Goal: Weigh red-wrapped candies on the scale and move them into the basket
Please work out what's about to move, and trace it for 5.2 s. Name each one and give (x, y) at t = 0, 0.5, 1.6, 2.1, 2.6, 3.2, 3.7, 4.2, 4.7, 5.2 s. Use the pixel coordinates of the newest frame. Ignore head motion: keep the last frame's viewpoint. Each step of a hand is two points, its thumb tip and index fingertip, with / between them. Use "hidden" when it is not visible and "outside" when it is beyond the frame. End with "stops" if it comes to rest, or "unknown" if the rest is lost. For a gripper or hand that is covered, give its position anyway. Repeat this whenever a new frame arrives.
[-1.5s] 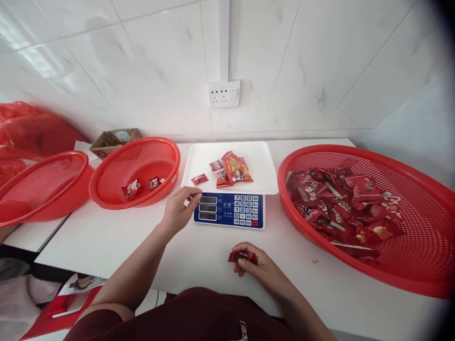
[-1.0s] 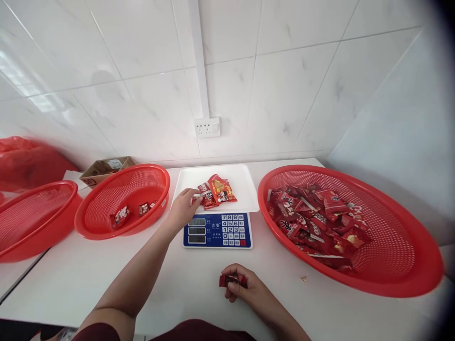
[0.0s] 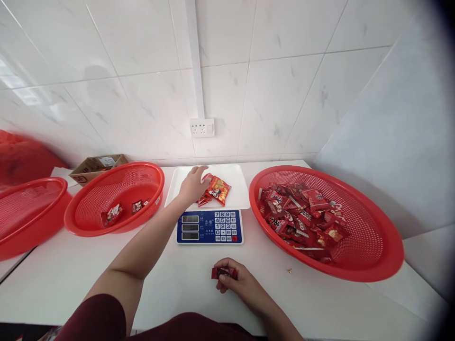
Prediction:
dark red wrapped candy: (224, 273) (223, 273) (222, 274) (215, 268) (281, 236) hidden hidden hidden hidden hidden
left hand: (208, 178)/(208, 168) (196, 193)/(199, 187) (178, 205)/(182, 206) (215, 274)/(218, 265) (212, 266)/(216, 265) (216, 278)/(221, 276) (216, 280)/(222, 278) (216, 283)/(223, 281) stops
right hand: (217, 276)/(215, 270) (217, 275)/(215, 271) (217, 279)/(214, 270) (213, 274)/(210, 264) (275, 239)/(271, 228) (304, 227)/(306, 224) (304, 234)/(301, 230) (297, 233)/(289, 219) (324, 230)/(321, 225) (320, 239)/(314, 229)

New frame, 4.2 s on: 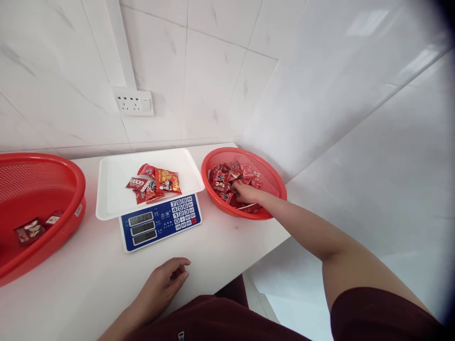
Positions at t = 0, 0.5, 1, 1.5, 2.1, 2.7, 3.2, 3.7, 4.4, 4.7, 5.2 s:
red candy packet with gold lettering: hidden hidden hidden hidden hidden hidden (257, 184) (210, 248) (181, 263) (174, 252) (180, 250)
dark red candy packet with white picture: hidden hidden hidden hidden hidden hidden hidden hidden (208, 233) (207, 235) (196, 242)
left hand: (186, 271)/(191, 265) (185, 274)/(191, 267) (185, 274)/(191, 267) (185, 273)/(191, 266) (185, 274)/(192, 266) (184, 279)/(192, 267) (185, 271)/(191, 264) (177, 257)/(185, 245) (178, 253)/(175, 248) (167, 245)/(168, 245) (182, 256)/(179, 249)
right hand: (238, 201)/(232, 191) (253, 193)/(251, 190) (251, 200)/(247, 195) (248, 207)/(242, 199) (237, 207)/(233, 196) (237, 196)/(235, 194) (251, 172)/(254, 175) (222, 229)/(215, 232) (197, 238)/(191, 236) (197, 239)/(189, 232) (188, 266)/(180, 252)

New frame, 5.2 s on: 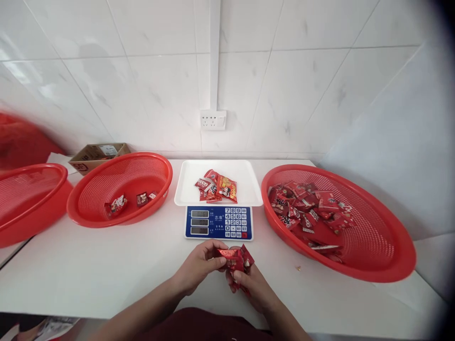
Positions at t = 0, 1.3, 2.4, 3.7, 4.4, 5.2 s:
dark red COCO candy packet: (203, 184) (203, 184) (203, 184) (205, 188) (115, 204) (115, 204)
red candy packet: (212, 176) (212, 176) (212, 176) (212, 176) (212, 176) (152, 178)
red candy packet with gold lettering: (229, 257) (225, 287) (232, 268) (231, 268) (228, 267) (226, 270)
dark red candy packet with white picture: (246, 258) hidden (230, 247) (229, 250) (226, 249) (224, 250)
red plastic basket: (120, 189) (120, 189) (60, 204) (124, 195) stops
left hand: (230, 263)/(228, 255) (236, 270)/(239, 271) (110, 187)/(94, 180) (201, 192)/(216, 188) (175, 176)/(179, 168) (169, 175)/(169, 162)
right hand: (234, 276)/(228, 259) (227, 292)/(219, 285) (237, 261)/(231, 260) (235, 263)/(226, 256) (232, 263)/(224, 255) (230, 266)/(223, 259)

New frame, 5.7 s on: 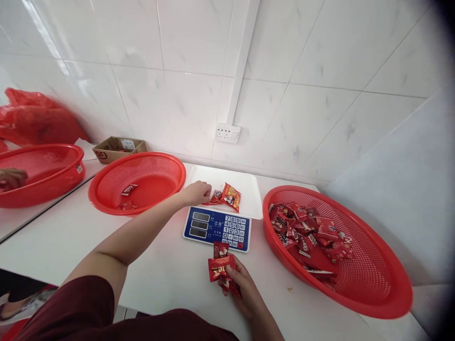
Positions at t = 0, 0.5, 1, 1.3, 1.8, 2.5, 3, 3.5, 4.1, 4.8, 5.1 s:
red candy packet with black and white print: (217, 197) (217, 197) (217, 196) (210, 182) (140, 193) hidden hidden hidden hidden hidden hidden
red candy packet with gold lettering: (220, 268) (219, 270) (219, 269) (219, 270) (217, 271) (219, 271) (230, 246) (221, 193) stops
dark red candy packet with white picture: (221, 250) (219, 252) (219, 252) (219, 251) (217, 253) (219, 253) (231, 229) (241, 187) (232, 191) stops
left hand: (209, 199)/(208, 198) (203, 194)/(213, 191) (220, 207)/(222, 194) (206, 181)/(208, 183) (205, 189)/(207, 182) (203, 174)/(208, 169) (187, 217)/(187, 202) (215, 260)/(219, 260) (216, 265)/(220, 266) (217, 268)/(221, 273) (217, 265)/(221, 268)
right hand: (225, 266)/(220, 260) (225, 267)/(218, 261) (224, 266)/(218, 260) (225, 267)/(218, 260) (223, 267)/(216, 258) (224, 268)/(218, 262) (233, 243)/(230, 240) (236, 182)/(240, 183) (237, 188)/(237, 188) (293, 228)/(290, 223) (279, 206)/(278, 203)

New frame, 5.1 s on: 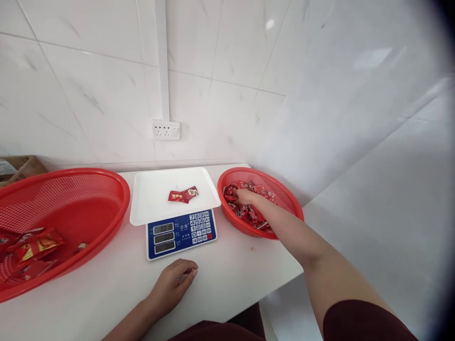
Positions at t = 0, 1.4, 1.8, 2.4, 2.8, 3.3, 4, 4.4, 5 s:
puffy red candy packet: (233, 193) (173, 179) stops
dark red COCO candy packet: hidden hidden hidden hidden hidden hidden (212, 175) (184, 178) (189, 181)
red and yellow wrapped candy: hidden hidden hidden hidden hidden hidden (217, 168) (187, 168) (194, 173)
left hand: (194, 270)/(198, 271) (195, 270)/(199, 271) (194, 272)/(199, 271) (194, 276)/(200, 273) (195, 278)/(201, 274) stops
right hand: (229, 190)/(228, 187) (253, 215)/(253, 208) (253, 227)/(249, 202) (256, 222)/(249, 207) (257, 227)/(254, 220) (264, 218)/(260, 215) (205, 172)/(208, 169) (176, 173)/(180, 170) (186, 180)/(185, 175)

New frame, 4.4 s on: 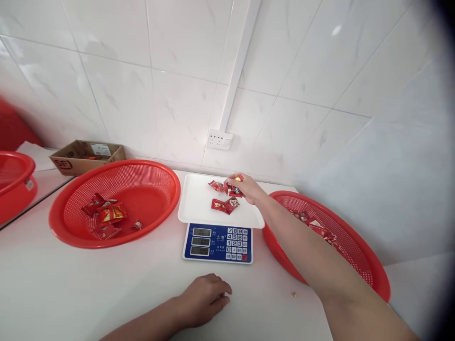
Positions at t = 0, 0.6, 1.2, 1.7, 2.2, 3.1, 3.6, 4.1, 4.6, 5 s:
dark red COCO candy packet: (233, 189) (237, 193) (208, 205) stops
red and yellow wrapped candy: (238, 179) (243, 185) (247, 198) (243, 206) (273, 314) (270, 292) hidden hidden hidden hidden
flat red candy packet: hidden hidden hidden hidden hidden hidden (340, 232) (340, 232) (330, 233) (336, 227)
left hand: (227, 301)/(233, 298) (226, 300)/(233, 298) (226, 300)/(233, 298) (226, 299)/(232, 295) (229, 298)/(234, 296) (269, 303)/(266, 298) (264, 316)/(261, 312) (266, 333)/(263, 324) (268, 339)/(264, 326) outside/(265, 331)
right hand: (226, 181)/(230, 179) (234, 191)/(234, 185) (238, 189)/(237, 188) (228, 197)/(226, 189) (257, 285)/(250, 285) (278, 287)/(267, 279) (329, 249)/(323, 248) unknown

